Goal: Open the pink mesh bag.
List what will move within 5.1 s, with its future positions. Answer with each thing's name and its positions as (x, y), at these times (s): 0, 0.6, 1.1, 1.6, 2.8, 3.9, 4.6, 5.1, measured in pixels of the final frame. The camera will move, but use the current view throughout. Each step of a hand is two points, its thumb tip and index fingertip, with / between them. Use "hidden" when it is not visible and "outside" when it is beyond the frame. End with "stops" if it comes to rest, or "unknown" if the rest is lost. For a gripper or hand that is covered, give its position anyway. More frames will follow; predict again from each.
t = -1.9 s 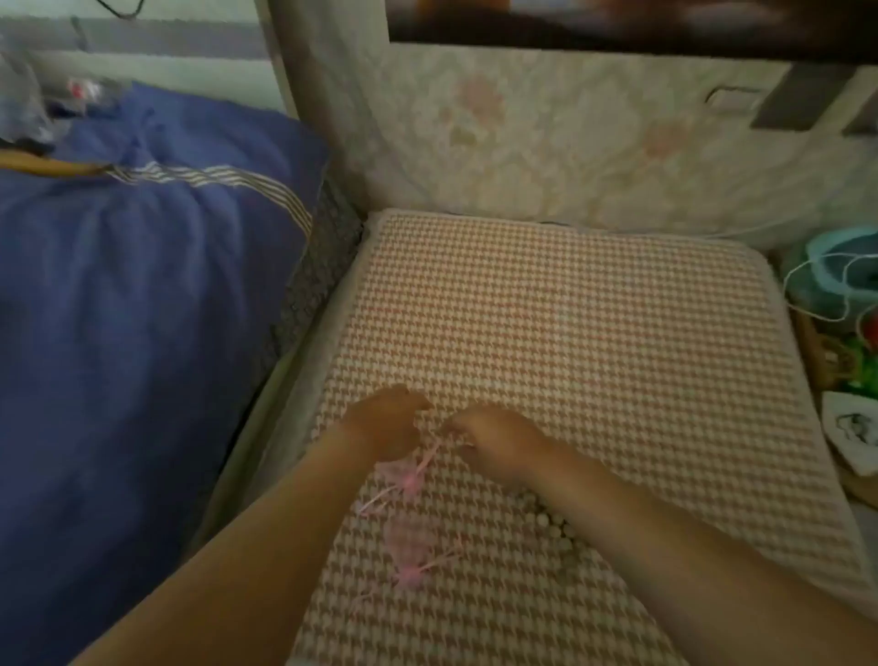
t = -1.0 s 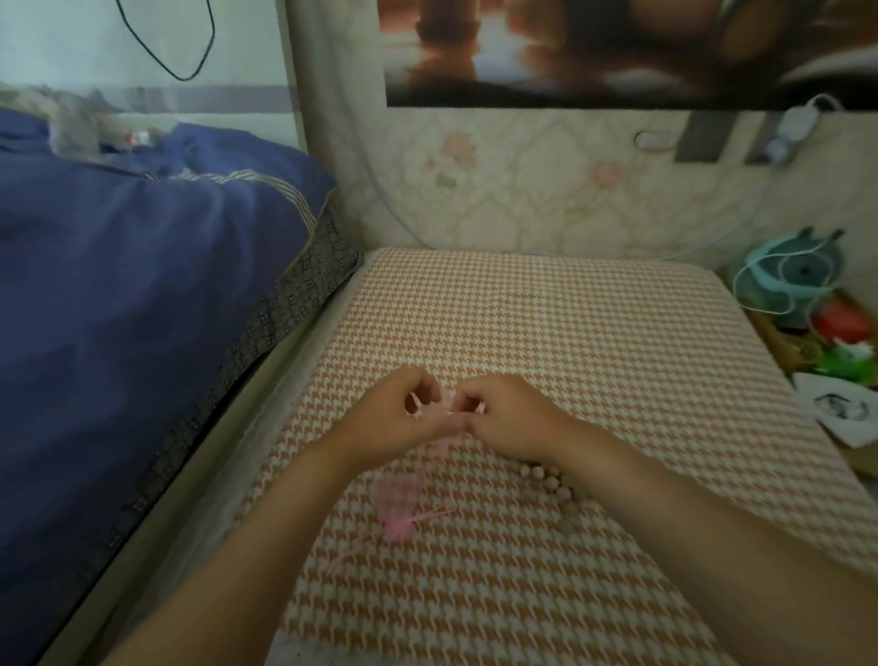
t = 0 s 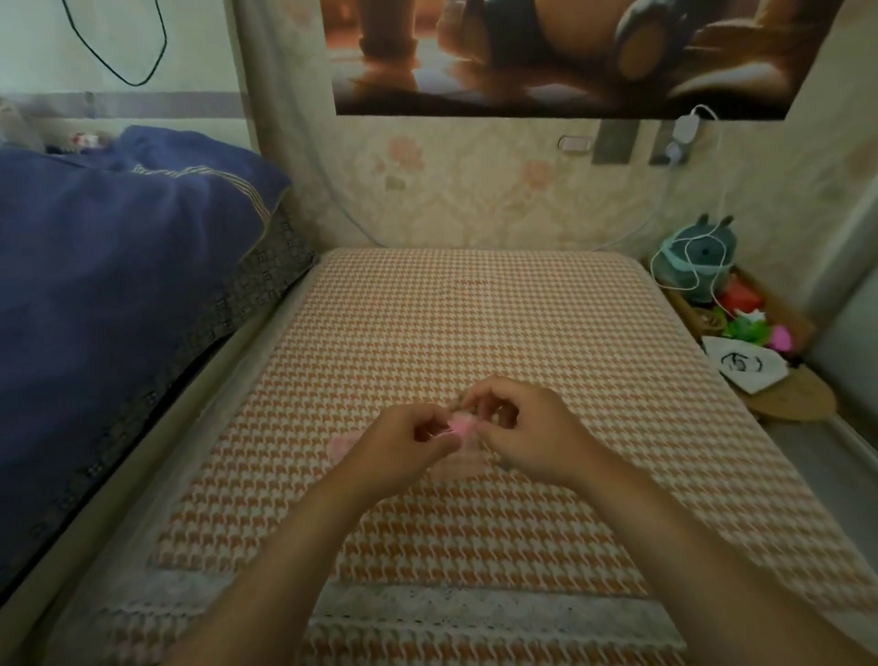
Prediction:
pink mesh drawstring bag: (460, 450) (463, 434) (433, 439) (442, 441) (445, 452) (373, 384) stops
pink mesh drawstring bag: (343, 449) (343, 449) hidden hidden hidden (366, 444) (420, 434) (429, 441)
left hand: (461, 433)/(464, 434) (459, 397)/(457, 398) (423, 412)/(435, 415) (431, 412)/(452, 417) (429, 430)/(424, 432) (377, 445)/(387, 421) (419, 420)/(418, 407) (428, 426)/(420, 404)
right hand: (474, 421)/(460, 408) (471, 414)/(461, 404) (438, 422)/(435, 419) (459, 420)/(459, 424) (446, 425)/(439, 425) (400, 414)/(387, 390) (423, 421)/(425, 423) (429, 413)/(425, 401)

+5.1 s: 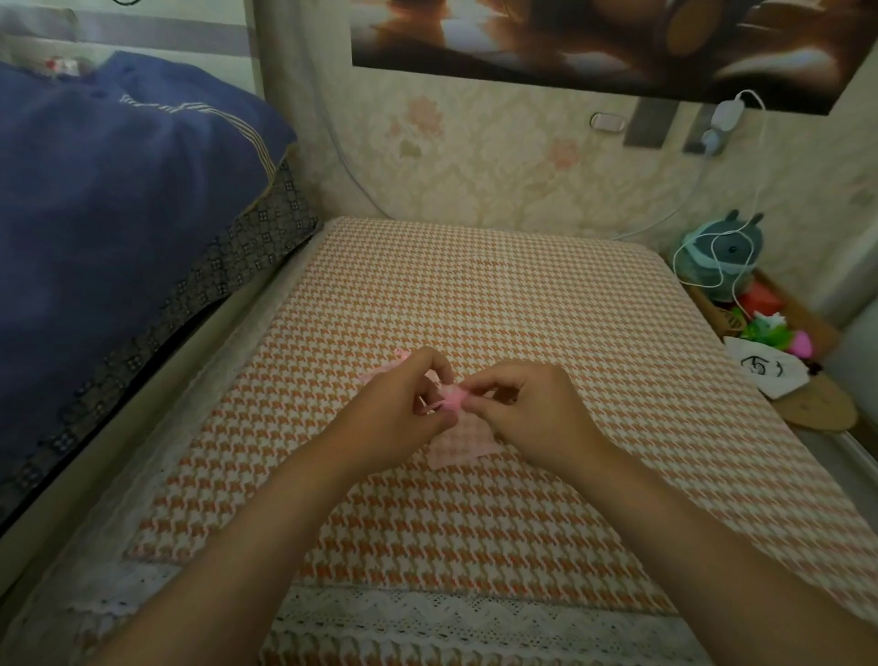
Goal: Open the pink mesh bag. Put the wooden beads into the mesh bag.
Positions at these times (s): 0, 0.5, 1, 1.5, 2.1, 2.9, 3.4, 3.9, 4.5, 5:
pink mesh drawstring bag: (461, 431) (468, 441) (450, 446) (468, 459) (448, 462) (480, 411) (480, 414) (481, 432) (480, 456) (442, 399)
round wooden bead: hidden hidden hidden hidden hidden (540, 457) (517, 432) (489, 402) hidden hidden
left hand: (459, 414)/(452, 389) (448, 406)/(458, 402) (443, 394)/(448, 404) (444, 410)/(453, 417) (455, 384)/(419, 431) (461, 380)/(465, 403) (456, 391)/(469, 399) (480, 393)/(487, 402) (482, 399)/(486, 409) (436, 383)/(440, 381)
right hand: (461, 399)/(457, 386) (465, 406)/(467, 404) (478, 412)/(474, 415) (477, 440)/(487, 439) (463, 444)/(479, 442) (540, 412)/(522, 404) (528, 450)/(522, 442) (478, 399)/(478, 394) (493, 419)/(485, 420) (453, 393)/(435, 380)

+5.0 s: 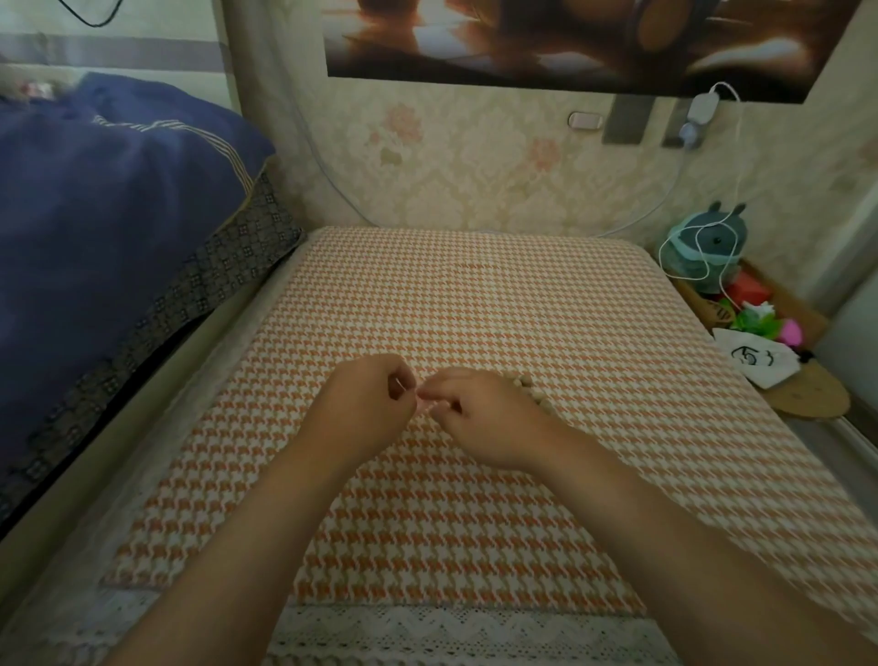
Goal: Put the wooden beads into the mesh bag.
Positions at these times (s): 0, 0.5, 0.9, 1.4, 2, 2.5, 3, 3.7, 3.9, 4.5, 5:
pink mesh drawstring bag: (423, 406) (429, 462) (429, 462) (429, 462) (424, 433) (413, 430) (451, 474) (451, 474) (451, 474) (475, 468) (437, 442)
round wooden bead: hidden hidden hidden (469, 410) (445, 413) hidden hidden hidden hidden hidden hidden
round wooden bead: hidden hidden hidden hidden hidden hidden hidden hidden (483, 401) (495, 424) (450, 409)
left hand: (416, 390)/(419, 389) (451, 398)/(455, 401) (466, 413)/(468, 411) (470, 408)/(464, 409) (426, 410)/(428, 409) (421, 397)/(421, 394) (462, 414)/(464, 418) (477, 414)/(478, 404) (477, 403)/(476, 397) (487, 470)/(470, 457) (440, 400)/(450, 398)
right hand: (433, 400)/(416, 388) (491, 402)/(473, 406) (464, 418)/(464, 407) (464, 415)/(458, 404) (440, 417)/(441, 410) (418, 415)/(436, 408) (493, 408)/(476, 405) (477, 413)/(479, 407) (474, 406)/(478, 398) (491, 426)/(491, 420) (445, 412)/(448, 402)

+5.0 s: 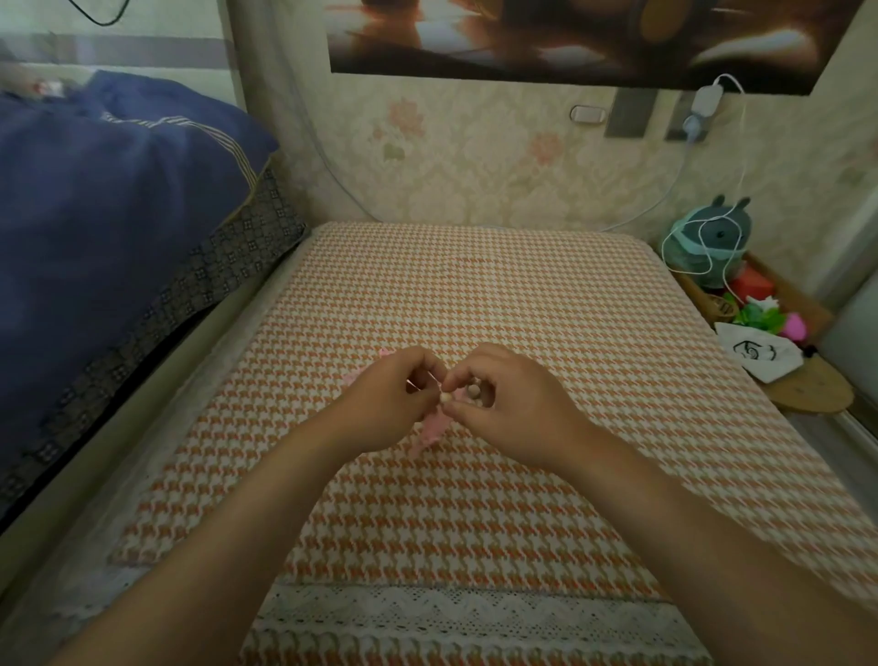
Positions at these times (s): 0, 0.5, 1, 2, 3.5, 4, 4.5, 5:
pink mesh drawstring bag: (434, 430) (429, 416) (455, 439) (464, 462) (436, 421) (461, 476) stops
left hand: (436, 389)/(446, 387) (417, 379)/(430, 371) (461, 400)/(473, 391) (513, 395)/(510, 405) (423, 386)/(435, 381) (474, 392)/(471, 399) (485, 405)/(489, 401) (496, 381)/(490, 388)
right hand: (441, 400)/(444, 390) (444, 389)/(434, 388) (489, 415)/(474, 410) (511, 414)/(508, 401) (452, 414)/(452, 416) (514, 409)/(498, 394) (486, 399)/(490, 397) (487, 390)/(486, 377)

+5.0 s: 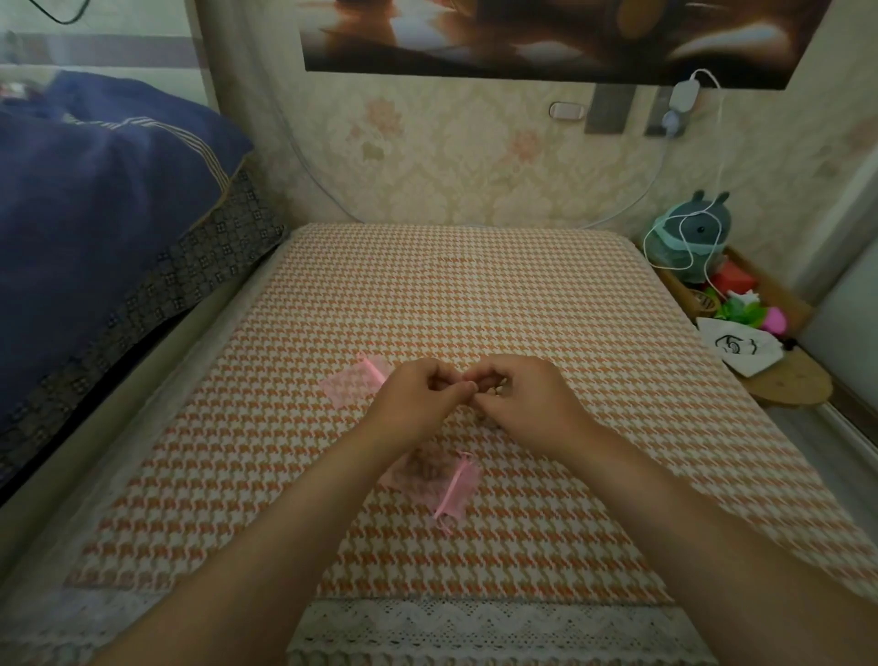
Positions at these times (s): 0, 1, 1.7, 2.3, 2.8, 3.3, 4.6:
pink mesh drawstring bag: (434, 479) (429, 459) (417, 435) (443, 483) (443, 483) (443, 483) (412, 452)
round wooden bead: (459, 410) (432, 417) hidden hidden hidden hidden hidden
left hand: (471, 383)/(466, 390) (430, 412)/(429, 407) (403, 404)/(414, 400) (465, 402)/(464, 402) (468, 408)/(477, 401) (477, 394)/(467, 384) (409, 419)/(430, 420)
right hand: (463, 392)/(462, 379) (428, 423)/(429, 411) (433, 426)/(433, 424) (498, 402)/(486, 395) (478, 406)/(479, 406) (474, 401)/(473, 397) (415, 422)/(416, 415)

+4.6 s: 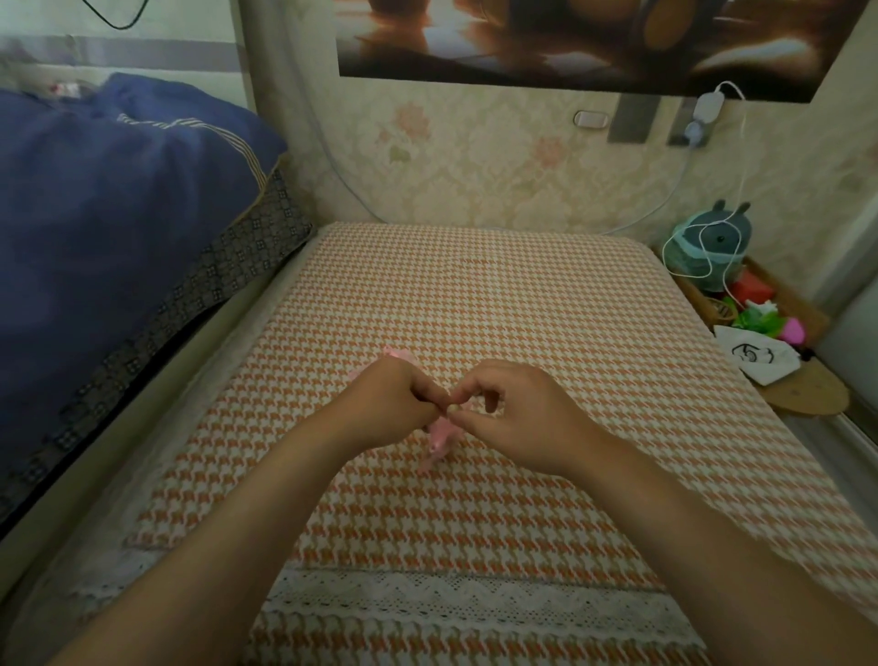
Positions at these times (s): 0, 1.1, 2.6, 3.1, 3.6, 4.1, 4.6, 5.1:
pink mesh drawstring bag: (439, 441) (467, 446) hidden (445, 431) (450, 431) (446, 420) (484, 436) (497, 458)
round wooden bead: hidden hidden (520, 402) (473, 394) (456, 395) hidden hidden hidden
left hand: (439, 408)/(460, 410) (492, 426)/(490, 415) (515, 443)/(506, 425) (444, 389)/(464, 400) (447, 414)/(466, 393) (442, 402)/(457, 378) (494, 415)/(498, 393) (502, 404)/(511, 403)
right hand: (447, 410)/(447, 404) (491, 428)/(481, 422) (516, 404)/(513, 394) (470, 396)/(469, 387) (448, 396)/(453, 386) (461, 405)/(458, 400) (511, 417)/(498, 416) (528, 406)/(520, 398)

